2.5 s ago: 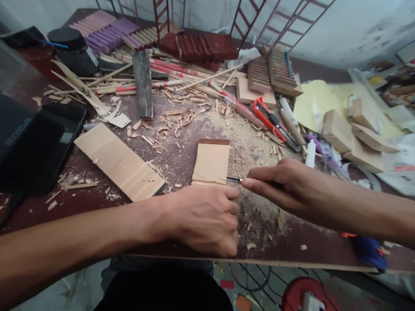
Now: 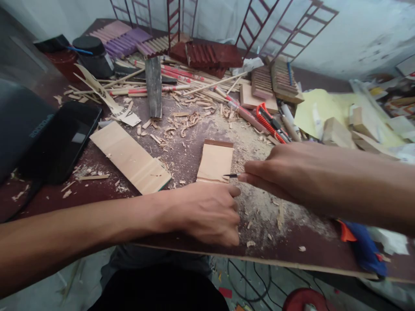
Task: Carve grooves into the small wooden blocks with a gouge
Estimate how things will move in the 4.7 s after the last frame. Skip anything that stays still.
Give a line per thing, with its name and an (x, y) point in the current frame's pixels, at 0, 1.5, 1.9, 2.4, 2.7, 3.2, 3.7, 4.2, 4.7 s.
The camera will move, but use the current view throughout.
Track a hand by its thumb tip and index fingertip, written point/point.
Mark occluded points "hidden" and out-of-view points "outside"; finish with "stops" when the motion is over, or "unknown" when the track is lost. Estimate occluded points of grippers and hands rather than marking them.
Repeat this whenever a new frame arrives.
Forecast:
right hand: (254, 176)/(272, 185) (267, 190)/(260, 199) (269, 180)/(257, 183) (235, 183)/(258, 200) (251, 184)/(265, 196) (244, 180)/(264, 193) (236, 181)/(265, 197) (234, 183)/(255, 194) (237, 181)/(266, 195)

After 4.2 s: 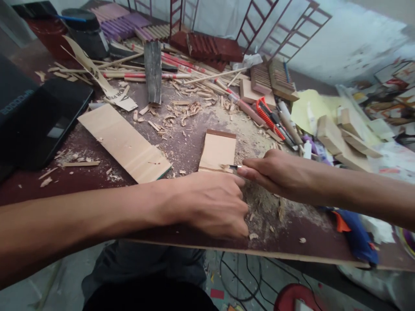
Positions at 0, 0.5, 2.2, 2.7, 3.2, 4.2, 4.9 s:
wooden-handled gouge: (242, 168) (240, 165) (238, 167) (237, 166) (235, 164) (233, 160) (230, 160)
right hand: (238, 173)/(258, 185) (242, 171)/(273, 184) (235, 169)/(266, 188) (237, 169)/(261, 189) (247, 172)/(254, 184) (254, 163)/(253, 174) unknown

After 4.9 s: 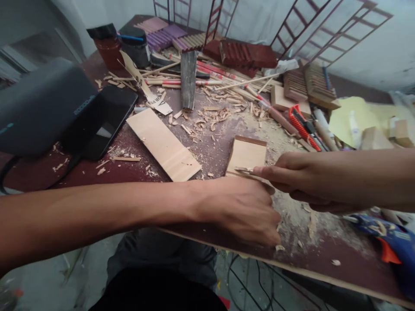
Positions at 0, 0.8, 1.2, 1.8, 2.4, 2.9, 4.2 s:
wooden-handled gouge: (260, 169) (257, 169) (256, 171) (257, 174) (254, 173) (245, 139) (258, 158)
left hand: (269, 236)/(245, 233) (265, 233)/(242, 230) (269, 235)/(243, 230) (266, 236)/(243, 232) (267, 233)/(249, 231) (263, 235)/(239, 231) (260, 234)/(242, 230)

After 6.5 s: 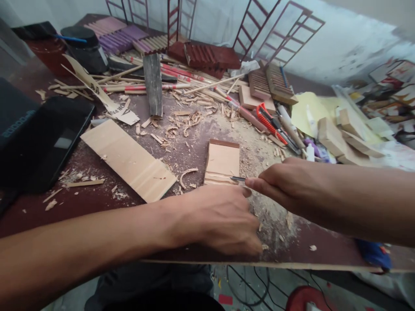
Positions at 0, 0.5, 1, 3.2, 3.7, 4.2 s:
wooden-handled gouge: hidden (243, 179) hidden (233, 170) (227, 173) (231, 175)

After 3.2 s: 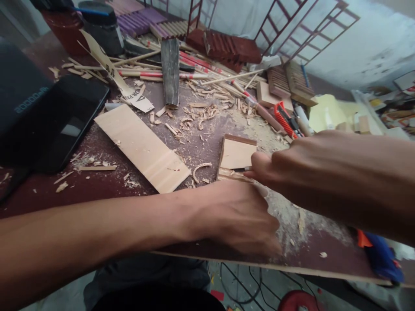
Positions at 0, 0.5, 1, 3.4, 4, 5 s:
grooved wooden block: (235, 162) (236, 162) (237, 163) (239, 161) (237, 159) (230, 148)
wooden-handled gouge: (250, 169) (246, 171) (250, 174) hidden (245, 170) (219, 165)
left hand: (262, 243)/(237, 241) (261, 241)/(237, 242) (262, 239)/(236, 238) (265, 242)/(237, 239) (268, 241)/(236, 238) (256, 234)/(238, 232)
right hand: (287, 176)/(283, 191) (276, 178)/(291, 195) (250, 176)/(285, 198) unknown

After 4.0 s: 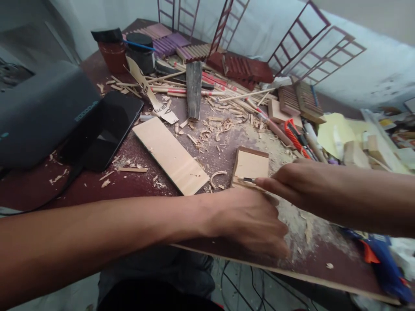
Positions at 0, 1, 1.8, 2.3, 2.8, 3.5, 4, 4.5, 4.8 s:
grooved wooden block: (250, 170) (243, 159) (244, 165) (248, 175) (246, 176) (271, 178) (305, 215) (320, 193) (306, 162)
wooden-handled gouge: (258, 181) (235, 175) (252, 164) (312, 141) (284, 162) (316, 133) (295, 134) (304, 147) (309, 130)
left hand: (277, 247)/(248, 242) (266, 240)/(248, 237) (263, 242)/(245, 241) (262, 242)/(248, 240) (265, 239)/(250, 237) (356, 263)/(338, 228) (289, 188)/(314, 193) (298, 188)/(311, 184) (290, 165)/(295, 162)
right hand: (269, 189)/(292, 208) (238, 182)/(237, 187) (243, 177)/(261, 188) (286, 145)/(299, 167) (267, 173)/(264, 174) (297, 144)/(285, 132) (287, 150)/(271, 131) (315, 135)/(270, 142) (316, 136)/(283, 140)

